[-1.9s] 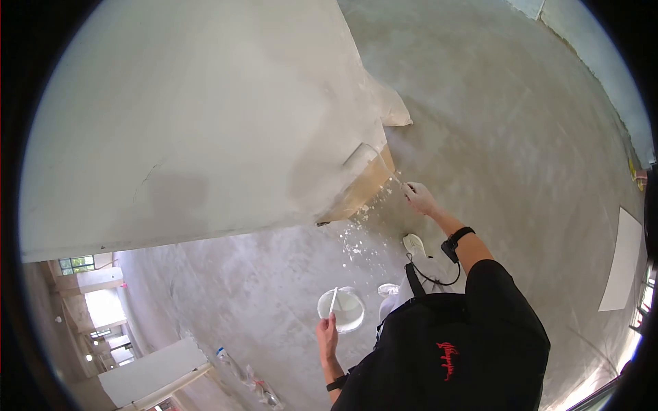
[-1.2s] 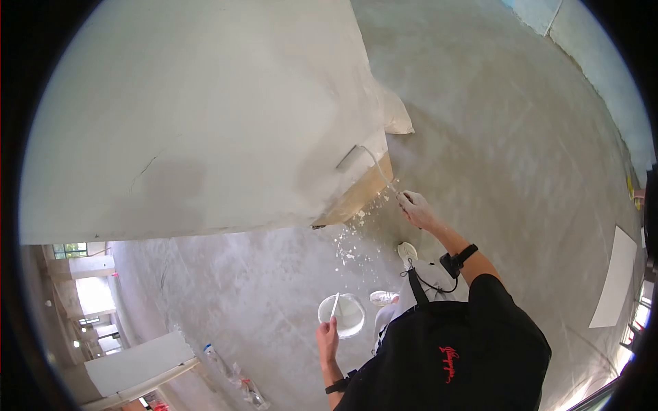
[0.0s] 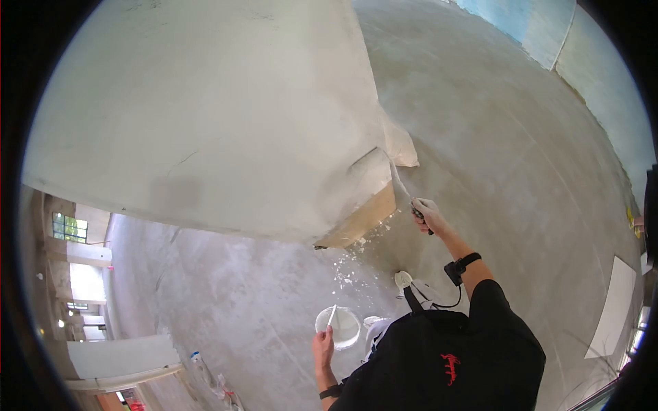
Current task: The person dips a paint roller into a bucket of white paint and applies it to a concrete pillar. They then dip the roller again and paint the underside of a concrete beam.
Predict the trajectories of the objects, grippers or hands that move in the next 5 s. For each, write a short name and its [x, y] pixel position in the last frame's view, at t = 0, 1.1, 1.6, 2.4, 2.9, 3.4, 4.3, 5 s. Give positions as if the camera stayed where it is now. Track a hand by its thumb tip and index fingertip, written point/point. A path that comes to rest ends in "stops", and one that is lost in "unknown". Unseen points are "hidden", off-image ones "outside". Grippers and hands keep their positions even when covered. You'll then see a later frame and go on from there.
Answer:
paint roller with black grip: [397, 177] hidden [299, 39] [358, 271] [340, 346] [346, 342] [334, 278] [349, 258]
white paint bucket: [337, 327] [325, 335] [314, 358] [309, 370] [314, 355] [319, 354] [297, 353] [311, 359]
left hand: [329, 327]/[329, 339] [314, 329]/[318, 335] [299, 349]/[308, 355] [289, 361]/[299, 369] [292, 350]/[308, 356] [307, 345]/[317, 355] [282, 348]/[294, 354] [308, 360]/[310, 370]

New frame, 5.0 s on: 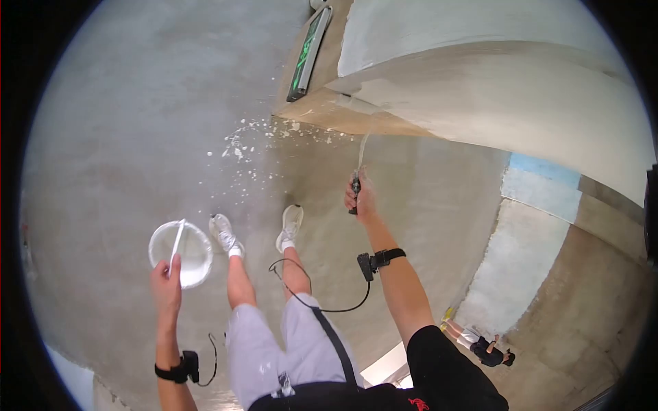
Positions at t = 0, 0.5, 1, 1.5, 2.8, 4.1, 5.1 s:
paint roller with black grip: [363, 145] [357, 143] [376, 142] [341, 142] [339, 139] [371, 145] [376, 141]
white paint bucket: [181, 254] [199, 235] [219, 230] [213, 232] [212, 228] [212, 237] [233, 228]
left hand: [176, 256]/[170, 277] [198, 242]/[192, 258] [222, 239]/[216, 255] [217, 241]/[212, 256] [218, 238]/[213, 252] [218, 245]/[213, 259] [240, 239]/[232, 252]
right hand: [365, 166]/[352, 182] [359, 166]/[346, 179] [376, 168]/[360, 181] [341, 164]/[328, 177] [340, 164]/[328, 180] [368, 169]/[357, 181] [379, 170]/[367, 184]

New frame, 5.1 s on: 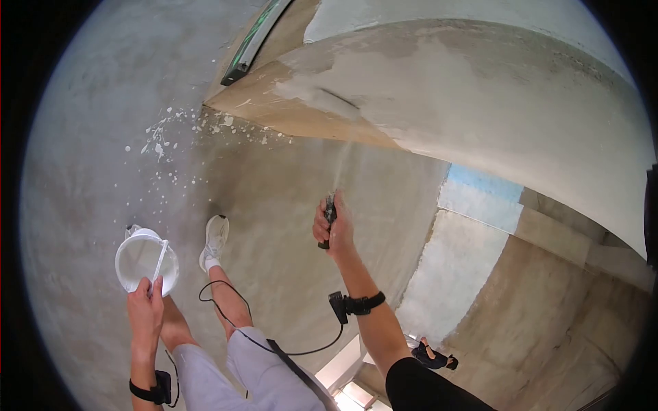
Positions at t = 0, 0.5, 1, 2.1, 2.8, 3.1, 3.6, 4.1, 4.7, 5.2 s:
paint roller with black grip: [344, 152] [498, 170] [338, 151] [467, 140] [515, 155] [354, 134] [317, 141] [324, 140] [345, 146] [281, 138]
white paint bucket: [147, 263] [145, 264] [144, 262] [141, 265] [126, 269] stops
left hand: [156, 279]/[149, 296] [154, 278]/[148, 296] [156, 276]/[151, 293] [153, 277]/[148, 295] [137, 279]/[133, 298] [139, 280]/[135, 298] stops
right hand: [344, 192]/[326, 210] [462, 227]/[426, 239] [332, 190]/[314, 208] [420, 210]/[369, 223] [453, 225]/[397, 240] [333, 193]/[297, 211] [305, 183]/[282, 202] [316, 184]/[284, 205] [342, 195]/[303, 217] [276, 174]/[254, 196]

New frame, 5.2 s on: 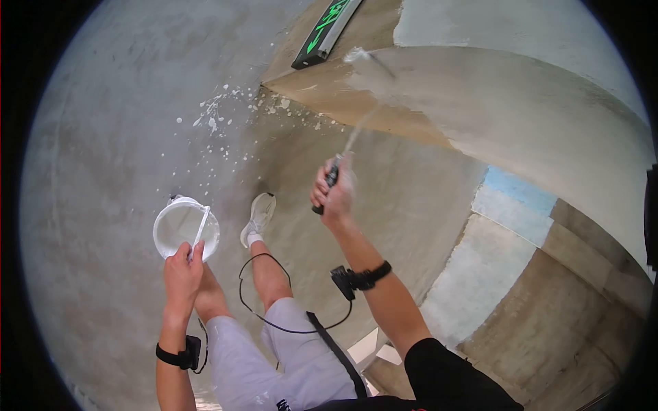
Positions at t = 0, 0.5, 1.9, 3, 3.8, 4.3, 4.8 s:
paint roller with black grip: [362, 122] [378, 124] [335, 119] [400, 139] [392, 143] [356, 131] [410, 145]
white paint bucket: [186, 230] [192, 226] [196, 224] [193, 225] [203, 223] [211, 223] [200, 228]
left hand: [199, 244]/[190, 260] [204, 241]/[195, 258] [207, 238]/[195, 255] [205, 239]/[195, 256] [215, 237]/[203, 255] [221, 237]/[208, 254] [211, 240]/[201, 256]
right hand: [354, 155]/[330, 172] [372, 162]/[346, 179] [334, 145]/[313, 163] [393, 175]/[366, 188] [390, 174]/[368, 189] [355, 155]/[338, 170] [408, 179]/[386, 191]

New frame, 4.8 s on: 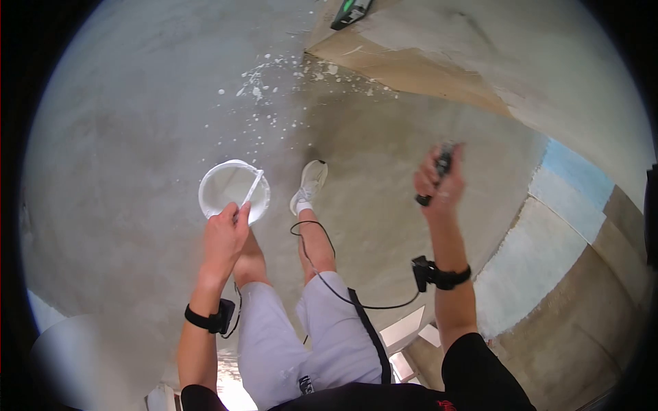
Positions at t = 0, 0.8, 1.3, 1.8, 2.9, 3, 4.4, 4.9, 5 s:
paint roller with black grip: [463, 106] [406, 89] [506, 119] [642, 234] hidden hidden [642, 258] [570, 209] [557, 218]
white paint bucket: [234, 193] [226, 202] [212, 261] [210, 334] [162, 321] [166, 319] [225, 343] [264, 364] [258, 359]
left hand: [246, 205]/[236, 221] [237, 212]/[231, 228] [235, 260]/[232, 263] [217, 336]/[216, 314] [137, 317]/[140, 309] [144, 315]/[146, 306] [174, 359]/[174, 352] [224, 405]/[199, 381] [210, 399]/[189, 379]
right hand: [462, 145]/[437, 157] [399, 116]/[383, 129] [486, 154]/[467, 161] [611, 260]/[594, 273] unknown

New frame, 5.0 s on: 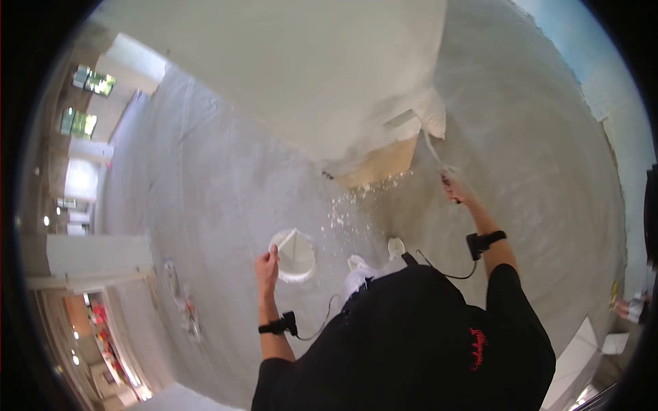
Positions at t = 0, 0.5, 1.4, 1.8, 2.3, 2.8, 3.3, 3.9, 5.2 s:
paint roller with black grip: [429, 145] [432, 161] [297, 240] [301, 257] [305, 258] [322, 252] [372, 229] [439, 195] [370, 164]
white paint bucket: [293, 256] [289, 259] [271, 262] [274, 263] [282, 263] [298, 252] [349, 233] [395, 206] [321, 244]
left hand: [274, 246]/[277, 262] [271, 250]/[274, 267] [261, 250]/[270, 261] [265, 251]/[275, 262] [272, 250]/[283, 261] [289, 240]/[298, 254] [335, 220]/[338, 237] [382, 194]/[383, 209] [323, 241]/[323, 254]
right hand: [442, 164]/[445, 180] [455, 184]/[462, 195] [321, 242]/[332, 248] [312, 254]/[324, 262] [336, 203]/[324, 207] [344, 270]/[345, 244] [396, 235]/[398, 229] [471, 207]/[470, 202] [377, 185]/[385, 189]

